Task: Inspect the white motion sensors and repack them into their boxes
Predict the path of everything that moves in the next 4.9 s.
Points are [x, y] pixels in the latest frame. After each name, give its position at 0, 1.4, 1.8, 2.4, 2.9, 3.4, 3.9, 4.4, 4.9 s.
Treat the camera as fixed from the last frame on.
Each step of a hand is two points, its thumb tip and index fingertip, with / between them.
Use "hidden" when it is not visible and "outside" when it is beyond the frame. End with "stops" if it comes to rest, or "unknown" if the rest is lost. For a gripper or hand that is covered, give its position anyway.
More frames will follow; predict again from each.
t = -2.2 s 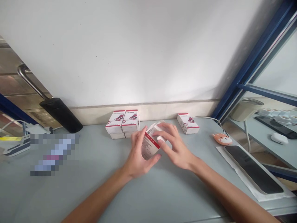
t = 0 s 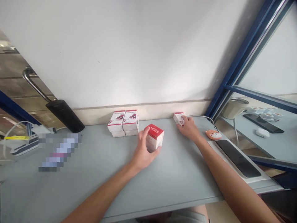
red and white sensor box: [155, 138] hidden [115, 114] stops
red and white sensor box: [181, 120] [176, 119] [163, 120] [148, 137] [150, 140] [150, 135] [144, 132] stops
white mounting bracket plate: hidden hidden hidden hidden hidden [149, 140] [158, 129] [164, 120] [165, 126]
right hand: [178, 124]/[182, 117] [177, 126]/[178, 117] [165, 124]/[165, 116] [155, 136]/[154, 125] [163, 128]/[159, 124] [163, 138]/[156, 139] [152, 140]/[151, 136] [167, 123]/[168, 123] [157, 140]/[152, 135]

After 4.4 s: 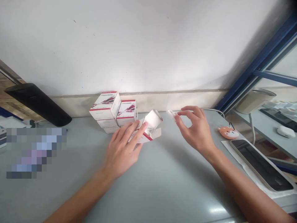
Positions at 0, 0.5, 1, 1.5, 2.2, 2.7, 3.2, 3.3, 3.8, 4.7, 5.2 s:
red and white sensor box: [145, 131] [145, 131] [144, 130] [146, 132] [146, 140] [147, 130] [159, 112] [159, 112] [157, 114] stops
white motion sensor: hidden hidden hidden hidden hidden [177, 115] [188, 107] [188, 107] [163, 137] [147, 139] [156, 145]
clear plastic bag: hidden hidden hidden hidden hidden [178, 114] [189, 107] [188, 107] [165, 132] [159, 111] [159, 110]
white mounting bracket plate: [172, 115] [170, 123] [168, 130] stops
small white swivel mount: hidden hidden [181, 122] hidden hidden [174, 124] stops
left hand: [137, 138]/[147, 124] [136, 139]/[151, 126] [136, 138]/[148, 124] [137, 140]/[150, 128] [150, 147]/[168, 145] [144, 141]/[159, 126] [161, 118]/[168, 110] [161, 118]/[169, 110] [157, 138]/[165, 138] [143, 128]/[156, 133] [151, 137]/[164, 140]
right hand: [175, 118]/[176, 119] [162, 141]/[155, 134] [171, 123]/[171, 124] [163, 130]/[159, 130] [161, 132]/[161, 138] [196, 104]/[192, 108] [204, 103]/[201, 107] [203, 103]/[201, 107] [180, 112]/[178, 120] [173, 109]/[169, 112] [164, 122]/[164, 133]

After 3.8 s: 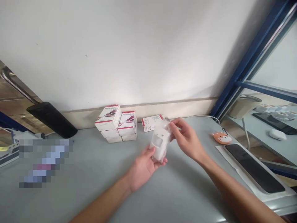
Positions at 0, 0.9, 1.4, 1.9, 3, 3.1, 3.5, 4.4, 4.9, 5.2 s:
white motion sensor: [159, 144] [146, 147] [154, 153] [151, 153] [152, 159] [152, 159] [149, 157] stops
clear plastic bag: [161, 140] [157, 121] stops
left hand: [154, 145]/[161, 145] [141, 137]/[154, 141] [149, 145]/[162, 147] [145, 147]/[158, 151] [148, 151]/[159, 155] [148, 151]/[158, 154] [146, 148]/[157, 152] stops
right hand: [171, 122]/[171, 128] [168, 119]/[166, 121] [161, 131]/[161, 141] [160, 130]/[161, 141] [197, 108]/[197, 115] [197, 108]/[197, 115] [194, 111]/[195, 114] [194, 111]/[197, 115] [193, 111]/[197, 115] [192, 109]/[196, 115]

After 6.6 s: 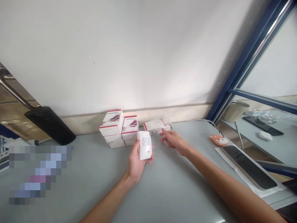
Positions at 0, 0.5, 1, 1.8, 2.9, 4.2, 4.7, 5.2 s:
white motion sensor: [145, 146] [146, 147] [150, 149] [151, 147] [156, 140] [157, 144] [154, 148] [147, 141]
clear plastic bag: [156, 126] [155, 126] [154, 127] [157, 126] [160, 130] [158, 142] [156, 147] [149, 142]
left hand: [142, 140]/[148, 142] [143, 140]/[150, 144] [147, 142]/[153, 142] [147, 139]/[147, 131] [151, 144]/[148, 138] [160, 154]/[157, 145] [159, 156]/[156, 145] [148, 140]/[150, 137]
right hand: [162, 129]/[161, 136] [158, 129]/[161, 131] [159, 130]/[158, 131] [159, 138]/[157, 139] [157, 144]/[157, 138] [160, 154]/[158, 150] [158, 162]/[156, 158] [160, 148]/[164, 152]

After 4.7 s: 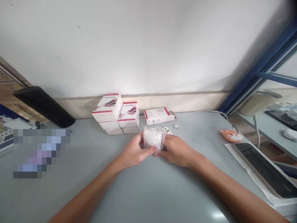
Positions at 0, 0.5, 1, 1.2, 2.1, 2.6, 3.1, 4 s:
white motion sensor: [153, 139] [145, 131] [145, 129] [149, 130] [155, 137] [153, 138] [155, 128] [152, 144]
clear plastic bag: [155, 139] [147, 132] [145, 129] [149, 128] [155, 137] [152, 139] [155, 127] [152, 144]
left hand: [157, 148]/[155, 135] [146, 130]/[148, 127] [140, 125]/[146, 121] [146, 129]/[148, 118] [154, 144]/[150, 135] [148, 130]/[150, 126] [145, 131]/[148, 125] unknown
right hand: [156, 153]/[154, 149] [159, 140]/[163, 145] [160, 132]/[159, 126] [164, 127]/[167, 132] [167, 123]/[169, 130] [166, 126]/[169, 133] [171, 120]/[173, 128] [164, 160]/[151, 126]

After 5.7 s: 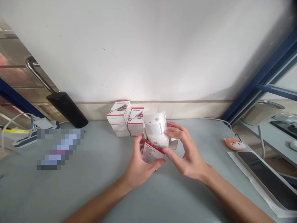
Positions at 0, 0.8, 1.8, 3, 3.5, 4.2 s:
red and white sensor box: [154, 153] [154, 161] [155, 156] [160, 156] [166, 157] [160, 157]
white motion sensor: [156, 129] [150, 132] [156, 151] hidden hidden [158, 150]
clear plastic bag: [155, 128] [149, 129] [156, 149] hidden hidden [158, 149]
small white swivel mount: [175, 133] [175, 133] [175, 133] hidden hidden [182, 124]
left hand: [163, 159]/[147, 134] [149, 146]/[131, 121] [146, 151]/[154, 151] [158, 155]/[153, 140] [159, 163]/[153, 143] [157, 159]/[148, 151]
right hand: [164, 150]/[165, 137] [161, 153]/[163, 150] [163, 156]/[163, 150] [167, 147]/[164, 148] [176, 132]/[173, 133] [180, 134]/[183, 128]

